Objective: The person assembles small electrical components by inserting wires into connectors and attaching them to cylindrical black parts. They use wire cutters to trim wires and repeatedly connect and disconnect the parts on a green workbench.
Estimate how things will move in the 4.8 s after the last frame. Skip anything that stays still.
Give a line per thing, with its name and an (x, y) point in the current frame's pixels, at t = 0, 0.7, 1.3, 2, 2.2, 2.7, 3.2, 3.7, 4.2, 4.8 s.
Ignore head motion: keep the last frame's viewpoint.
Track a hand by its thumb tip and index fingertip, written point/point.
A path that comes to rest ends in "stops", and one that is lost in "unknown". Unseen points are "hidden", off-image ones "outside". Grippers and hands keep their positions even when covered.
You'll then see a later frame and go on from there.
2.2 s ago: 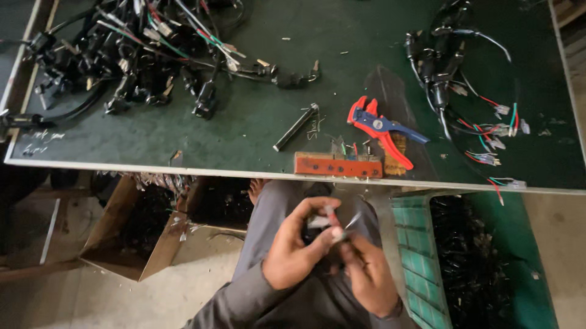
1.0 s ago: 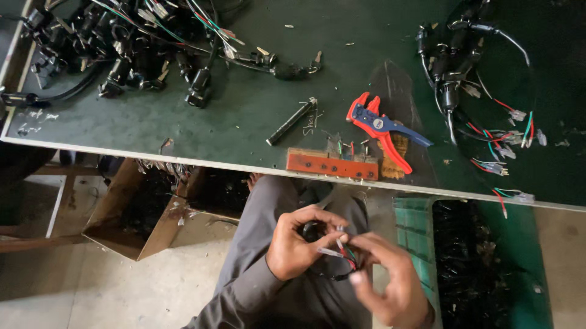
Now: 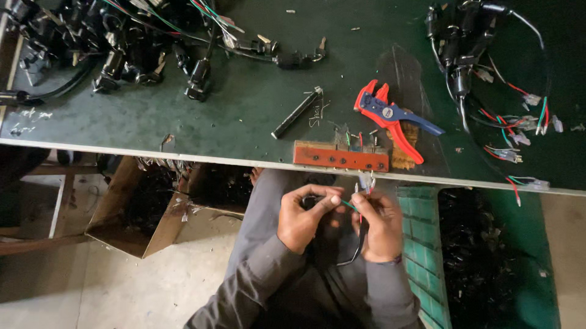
black ignition switch with wires: (311, 203) (308, 194) (306, 185) (313, 191) (312, 192) (313, 193) (312, 191) (311, 185) (315, 224) (330, 248)
left hand: (337, 199)/(339, 196) (329, 185)/(328, 185) (327, 178)/(325, 178) (336, 183)/(333, 195) (335, 183)/(332, 193) (336, 184)/(333, 194) (334, 182)/(330, 193) (334, 177)/(330, 186) (318, 238)/(321, 198) (341, 279)/(349, 244)
right hand: (360, 199)/(361, 198) (341, 184)/(345, 188) (354, 180)/(355, 172) (353, 179)/(356, 183) (354, 185)/(357, 185) (353, 183)/(358, 182) (359, 182)/(357, 187) (345, 193)/(341, 195) (339, 182)/(338, 180) (334, 180)/(334, 179)

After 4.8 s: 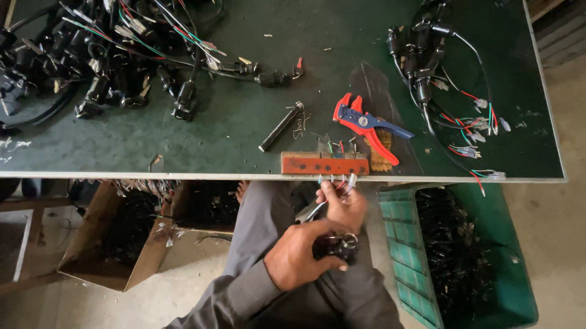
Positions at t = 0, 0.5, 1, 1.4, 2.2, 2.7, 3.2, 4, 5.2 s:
black ignition switch with wires: (330, 246) (326, 232) (326, 236) (327, 235) (330, 238) (326, 246) (324, 247) (328, 244) (322, 240)
keys on a ring: (349, 243) (349, 230) (349, 236) (352, 237) (362, 233) (356, 244) (353, 244) (354, 248) (373, 249)
left hand: (344, 270)/(347, 236) (342, 251)/(336, 219) (338, 258)/(336, 230) (339, 254)/(341, 233) (345, 254)/(348, 229) (339, 258)/(347, 235) (339, 260)/(342, 234) (338, 261)/(345, 236) (325, 256)/(337, 231)
right hand: (325, 184)/(324, 183) (348, 244)/(352, 247) (350, 243)/(353, 235) (350, 251)/(352, 228) (395, 216)/(379, 208) (356, 192)/(355, 186) (351, 181)/(352, 178) (349, 253)/(360, 251) (371, 258)/(390, 247)

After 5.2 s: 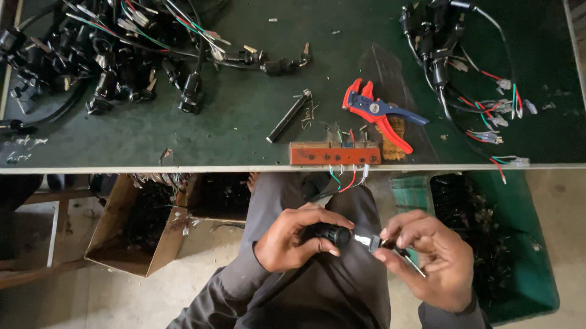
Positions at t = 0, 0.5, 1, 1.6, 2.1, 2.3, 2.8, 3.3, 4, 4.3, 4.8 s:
black ignition switch with wires: (330, 235) (326, 240) (334, 245) (350, 257) hidden hidden hidden hidden hidden hidden hidden
black ignition switch with wires: (190, 93) (190, 93) (190, 93) (190, 93) (190, 93) (176, 77) (325, 250) (311, 226) (314, 238) (314, 241) (314, 228)
keys on a ring: (383, 244) (378, 254) (369, 253) hidden hidden hidden hidden hidden hidden hidden hidden
keys on a ring: hidden hidden hidden hidden hidden hidden hidden (319, 217) (321, 232) (320, 233) (319, 222)
left hand: (333, 251)/(345, 226) (332, 258)/(348, 230) (344, 258)/(356, 232) (364, 283)/(356, 241) (242, 146)/(253, 144) (194, 87)/(183, 70) (334, 269)/(339, 238) (340, 224)/(339, 218) (349, 239)/(351, 227) (339, 240)/(342, 226) (344, 233)/(339, 232)
right hand: (381, 253)/(401, 242) (374, 258)/(378, 255) (365, 257)/(365, 250) (382, 221)/(372, 219) (464, 133)/(466, 118) (387, 198)/(379, 196) (458, 207)/(438, 198) (343, 236)/(339, 237) (352, 245)/(350, 233) (348, 264)/(349, 243) (347, 235)/(341, 233)

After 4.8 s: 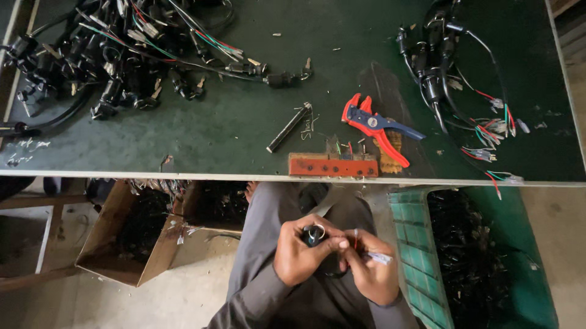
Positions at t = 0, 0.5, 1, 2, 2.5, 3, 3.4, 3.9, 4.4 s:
black ignition switch with wires: (312, 236) (295, 194) (298, 193) (309, 193) (312, 193) (312, 194) (312, 193) (312, 193) (305, 193)
left hand: (342, 242)/(336, 241) (325, 195)/(321, 191) (325, 191)/(324, 192) (334, 189)/(336, 198) (336, 190)/(336, 200) (335, 190)/(335, 198) (333, 189)/(337, 195) (334, 191)/(335, 196) (327, 187)/(327, 196)
right hand: (344, 245)/(338, 243) (334, 205)/(334, 206) (337, 193)/(341, 195) (347, 186)/(348, 183) (351, 193)/(354, 196) (349, 188)/(352, 188) (347, 185)/(350, 186) (351, 194)/(351, 202) (354, 183)/(348, 195)

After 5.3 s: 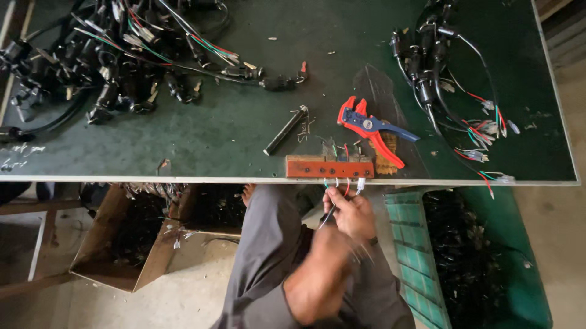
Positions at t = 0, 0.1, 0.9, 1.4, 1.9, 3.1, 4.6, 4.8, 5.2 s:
black ignition switch with wires: (341, 256) (341, 285) (328, 240) (316, 231) (319, 242) (331, 67) stops
black ignition switch with wires: (277, 83) (277, 83) (277, 83) (277, 83) (277, 83) (271, 75) (291, 226) (290, 225) (293, 234)
keys on a ring: hidden (368, 299) (359, 239) (380, 235) (345, 242) (313, 53) stops
left hand: (355, 272)/(358, 243) (339, 292)/(358, 269) (333, 257)/(342, 232) (320, 245)/(332, 218) (326, 253)/(341, 227) (288, 67)/(266, 72) (316, 231)/(318, 221) (315, 229)/(318, 219) (320, 241)/(322, 234)
right hand: (332, 188)/(327, 189) (335, 190)/(329, 191) (364, 246)/(359, 233) (386, 239)/(384, 222) (353, 249)/(351, 239) (394, 177)/(394, 170) (336, 241)/(333, 239) (335, 242)/(332, 238) (331, 251)/(324, 242)

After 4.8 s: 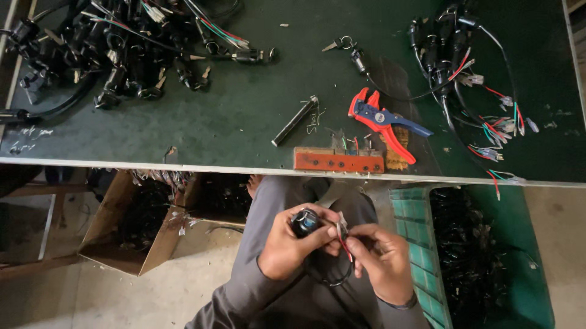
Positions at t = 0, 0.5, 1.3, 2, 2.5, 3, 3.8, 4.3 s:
black ignition switch with wires: (304, 222) (306, 231) (300, 221) (305, 198) (307, 187) (306, 184) (319, 184) (321, 183)
left hand: (331, 228)/(334, 219) (335, 241)/(337, 234) (332, 224)/(327, 222) (335, 202)/(335, 200) (332, 185)/(329, 183) (329, 180)/(327, 179) (343, 184)/(339, 192) (341, 182)/(338, 187)
right hand: (349, 241)/(346, 237) (344, 251)/(337, 241) (339, 231)/(337, 228) (349, 200)/(351, 199) (345, 185)/(349, 190) (341, 182)/(345, 189) (360, 182)/(361, 180) (352, 176)/(356, 185)

